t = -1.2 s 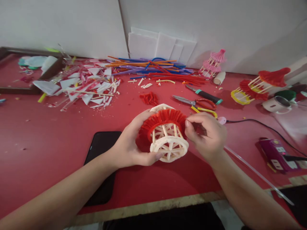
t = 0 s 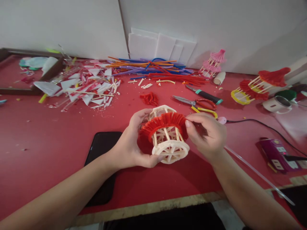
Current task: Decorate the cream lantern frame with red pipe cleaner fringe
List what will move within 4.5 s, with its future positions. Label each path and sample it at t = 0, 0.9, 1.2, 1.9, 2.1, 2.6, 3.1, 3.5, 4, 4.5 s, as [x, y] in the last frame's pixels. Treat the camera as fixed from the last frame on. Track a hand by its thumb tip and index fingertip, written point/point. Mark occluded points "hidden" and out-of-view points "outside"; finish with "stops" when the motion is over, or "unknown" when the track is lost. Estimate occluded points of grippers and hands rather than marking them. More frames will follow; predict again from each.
cream lantern frame with red fringe: [166, 134] [166, 136] [166, 136] [166, 138] [166, 137] [166, 139] [166, 141] [165, 140] [170, 138] [167, 134]
left hand: [163, 159]/[156, 113] [162, 161]/[157, 114] [162, 161]/[156, 114] [162, 162]/[158, 114] [162, 161]/[157, 114] [161, 163]/[157, 114] [162, 168]/[157, 115] [162, 171]/[157, 115] [160, 180]/[150, 110] [163, 170]/[148, 108]
right hand: [188, 121]/[185, 123] [188, 122]/[183, 123] [188, 123]/[185, 124] [187, 124]/[182, 122] [187, 124]/[183, 124] [187, 125]/[185, 127] [187, 126]/[185, 129] [185, 126]/[183, 127] [190, 120]/[189, 125] [190, 121]/[190, 126]

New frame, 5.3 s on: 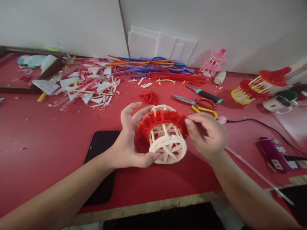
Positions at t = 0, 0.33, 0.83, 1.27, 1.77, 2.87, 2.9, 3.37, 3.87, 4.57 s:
cream lantern frame with red fringe: [163, 134] [163, 134] [163, 136] [164, 137] [164, 138] [166, 140] [166, 140] [172, 135] [165, 137] [165, 138]
left hand: [161, 161]/[145, 108] [163, 160]/[147, 109] [162, 159]/[149, 110] [163, 161]/[150, 112] [162, 164]/[153, 112] [163, 169]/[154, 113] [163, 169]/[154, 114] [163, 171]/[149, 112] [162, 160]/[146, 110] [163, 163]/[147, 112]

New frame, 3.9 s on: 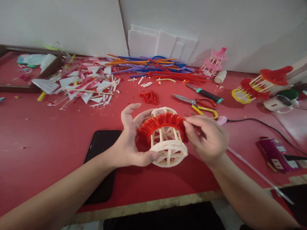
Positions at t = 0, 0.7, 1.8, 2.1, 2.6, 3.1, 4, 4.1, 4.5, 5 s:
cream lantern frame with red fringe: [165, 137] [165, 137] [167, 108] [166, 106] [162, 112] [168, 107] [163, 113] [162, 116] [167, 113] [171, 110]
left hand: [162, 159]/[146, 109] [163, 163]/[147, 112] [150, 131]/[158, 113] [160, 130]/[160, 111] [133, 114]/[146, 108] [153, 123]/[148, 123] [155, 122]/[156, 108] [154, 118]/[157, 111] [128, 103]/[148, 106] [161, 126]/[153, 120]
right hand: [186, 123]/[183, 121] [186, 124]/[182, 122] [170, 129]/[172, 115] [170, 121]/[168, 112] [165, 132]/[169, 114] [169, 127]/[179, 108] [169, 127]/[170, 121] [168, 131]/[170, 122] [173, 125]/[173, 120] [175, 127]/[177, 117]

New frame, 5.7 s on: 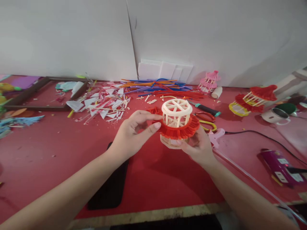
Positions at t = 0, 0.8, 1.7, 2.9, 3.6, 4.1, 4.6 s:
cream lantern frame with red fringe: [176, 123] [162, 133] [160, 135] [160, 135] [160, 135] [160, 135] [162, 133]
short cream stick: hidden hidden hidden hidden [163, 97] [160, 94] [153, 100]
left hand: [158, 123]/[160, 120] [108, 95]/[106, 106] [117, 109]/[118, 112] [115, 112]/[113, 113] [168, 102]/[167, 99] [151, 105]/[158, 105] [168, 147]/[163, 108]
right hand: [176, 141]/[182, 122] [165, 149]/[166, 128] [208, 133]/[206, 124] [175, 110]/[172, 109] [173, 98]/[171, 94] [192, 107]/[191, 107] unknown

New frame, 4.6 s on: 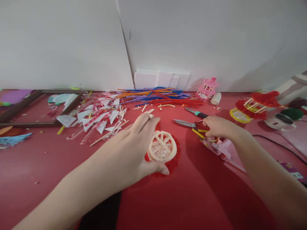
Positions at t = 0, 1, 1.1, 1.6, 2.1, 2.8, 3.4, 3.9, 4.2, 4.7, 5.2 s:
cream lantern frame with red fringe: [162, 151] [160, 122] stops
scissors with yellow and red handles: [194, 124] [195, 119] [194, 120] [192, 148] [188, 158] [186, 162] [188, 168] [187, 165] [189, 155] [187, 157] [187, 157]
short cream stick: [150, 115] [135, 100] [136, 102] [153, 148] [159, 153] [163, 159] [163, 162] [162, 164] [159, 156] [158, 150] [163, 157]
left hand: [168, 170]/[161, 123] [160, 121]/[149, 96] [163, 125]/[155, 103] [160, 151]/[158, 150] [159, 156]/[160, 162] [160, 162]/[164, 170] [162, 166]/[168, 175] [164, 165]/[163, 177] [162, 159]/[163, 162] [158, 153]/[152, 150] [165, 159]/[159, 159]

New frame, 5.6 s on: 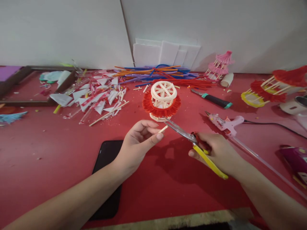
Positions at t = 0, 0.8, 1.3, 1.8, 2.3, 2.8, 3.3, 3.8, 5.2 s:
scissors with yellow and red handles: [191, 137] [196, 136] [190, 143] [189, 143] [207, 104] [193, 90] [197, 96] [187, 139] [187, 143]
short cream stick: [163, 130] [172, 121] [164, 135] [166, 137] [178, 90] [171, 103] [164, 117] [156, 133] [166, 136]
left hand: [164, 135]/[157, 131] [164, 136]/[159, 131] [165, 140]/[165, 137] [169, 142]/[165, 139] [159, 129]/[162, 132] [155, 144]/[159, 132] [152, 139]/[152, 133] [162, 132]/[162, 137] [162, 141]/[166, 142]
right hand: [184, 151]/[202, 150] [188, 150]/[201, 151] [185, 152]/[202, 149] [185, 153]/[201, 149] [194, 117]/[213, 122] [184, 102]/[210, 103] [185, 114]/[212, 114] [179, 150]/[199, 147] [182, 153]/[200, 150]

